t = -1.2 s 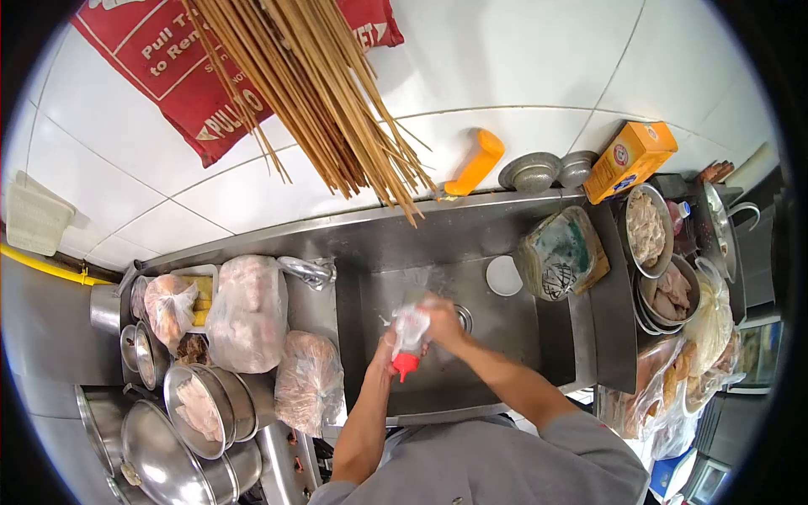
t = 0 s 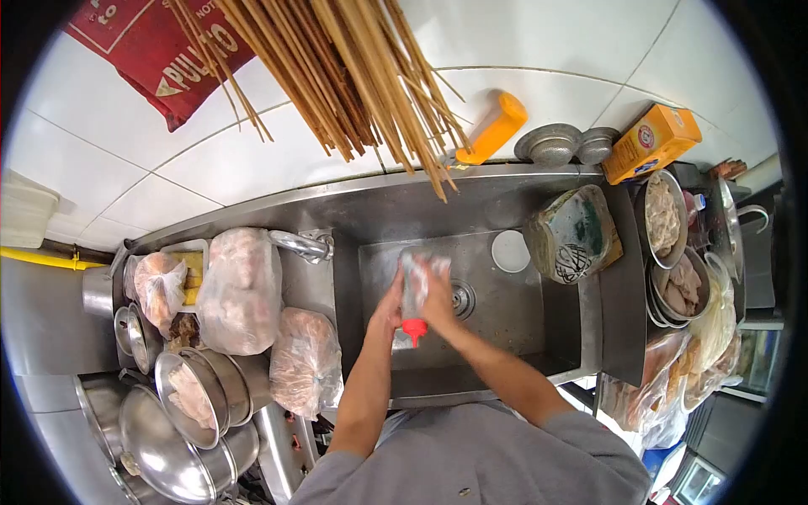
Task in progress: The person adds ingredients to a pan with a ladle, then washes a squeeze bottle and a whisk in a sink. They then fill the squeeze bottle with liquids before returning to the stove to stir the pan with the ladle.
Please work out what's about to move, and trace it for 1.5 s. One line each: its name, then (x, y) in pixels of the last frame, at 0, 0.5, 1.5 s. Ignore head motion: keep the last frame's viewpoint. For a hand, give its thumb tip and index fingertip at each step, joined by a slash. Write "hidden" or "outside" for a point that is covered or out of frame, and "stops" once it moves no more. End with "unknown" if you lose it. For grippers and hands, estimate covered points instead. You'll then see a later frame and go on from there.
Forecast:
clear squeeze bottle with red cap: (414, 300) (410, 278) (411, 293)
crumpled clear plastic bag: (427, 273) (417, 283) (430, 253)
right hand: (414, 278)/(418, 260) (411, 277)/(411, 267) (428, 248)/(430, 243)

